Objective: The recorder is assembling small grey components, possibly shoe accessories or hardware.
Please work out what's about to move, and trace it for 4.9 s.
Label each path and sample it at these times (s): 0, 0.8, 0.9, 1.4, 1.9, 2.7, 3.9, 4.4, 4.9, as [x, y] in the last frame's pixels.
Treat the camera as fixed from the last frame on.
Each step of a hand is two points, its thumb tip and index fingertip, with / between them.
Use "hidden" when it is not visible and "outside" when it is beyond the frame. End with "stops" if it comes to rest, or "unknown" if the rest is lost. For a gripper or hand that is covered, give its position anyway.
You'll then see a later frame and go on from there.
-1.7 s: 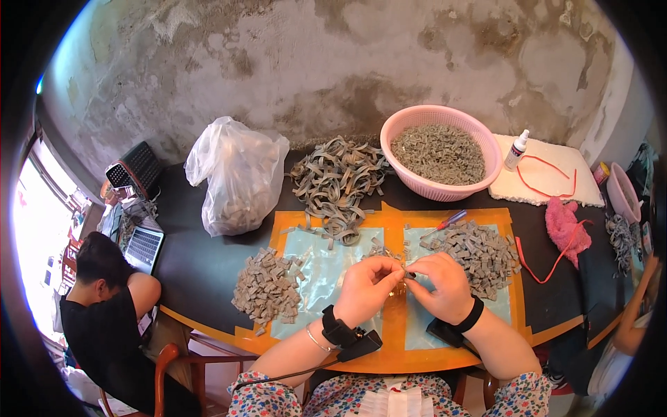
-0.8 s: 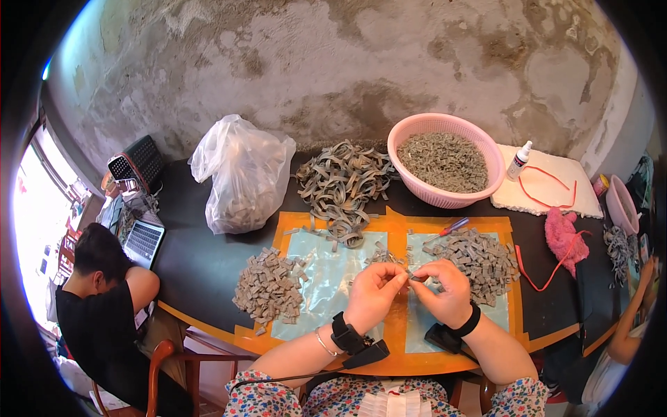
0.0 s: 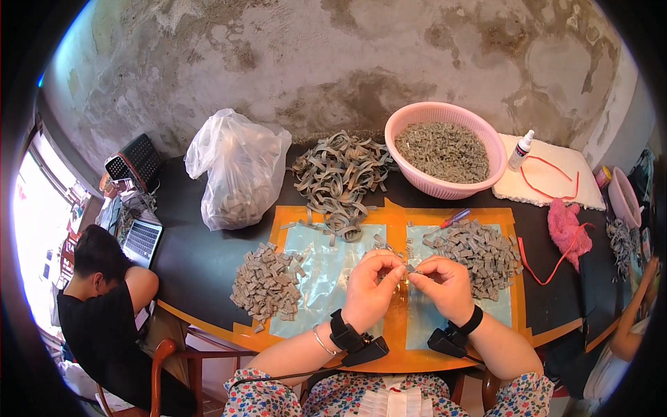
small grey strap with metal buckle: [409, 270] [408, 272] [407, 271] [410, 271] [394, 263] hidden hidden hidden hidden
short grey strap: hidden hidden hidden hidden hidden hidden [408, 246] [405, 268] [404, 266]
small metal buckle: hidden hidden hidden hidden hidden hidden hidden [380, 254] [400, 265]
left hand: [400, 272]/[400, 267] [401, 272]/[401, 271] [399, 270]/[401, 270] [401, 267]/[403, 267] [389, 264]/[386, 261] [271, 262]/[264, 255] [382, 261]/[378, 258] [378, 264]/[377, 247] [388, 270]/[396, 260]
right hand: [413, 279]/[415, 276] [412, 281]/[410, 276] [413, 280]/[411, 275] [408, 279]/[416, 269] [403, 284]/[409, 275] [353, 229]/[352, 227] [408, 254]/[408, 246] [406, 276]/[406, 266] [408, 271]/[405, 271]

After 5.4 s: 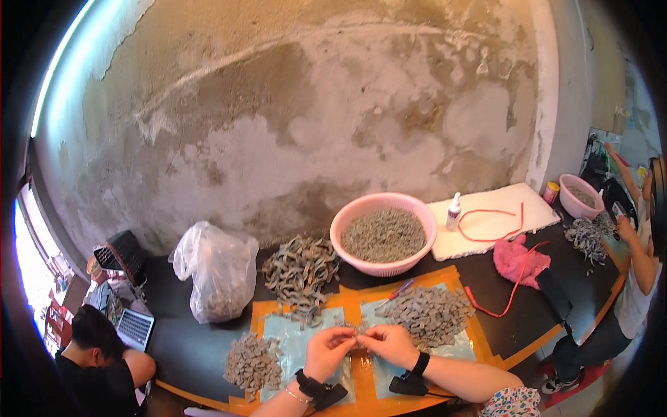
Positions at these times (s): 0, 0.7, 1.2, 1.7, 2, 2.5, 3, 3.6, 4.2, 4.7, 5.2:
left hand: [352, 341]/[354, 334] [352, 335]/[355, 332] [349, 330]/[350, 327] [350, 328]/[350, 325] [353, 328]/[356, 324] [347, 333]/[346, 328] [355, 339]/[353, 330] [356, 344]/[356, 335] [352, 335]/[353, 328] [359, 333]/[362, 327] [359, 329]/[356, 325]
right hand: [361, 339]/[361, 342] [363, 334]/[364, 338] [372, 328]/[377, 332] [373, 329]/[370, 327] [370, 329]/[366, 329] [363, 334]/[362, 338] [368, 333]/[366, 335] [372, 335]/[371, 337] [367, 333]/[366, 328] stops

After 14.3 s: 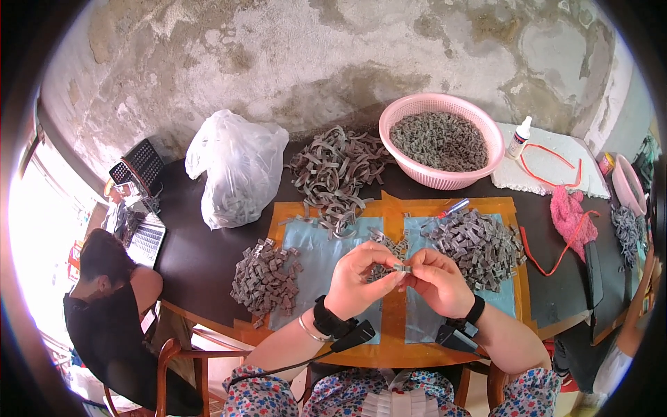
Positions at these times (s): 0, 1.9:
left hand: [397, 277]/[395, 266] [397, 278]/[404, 286]

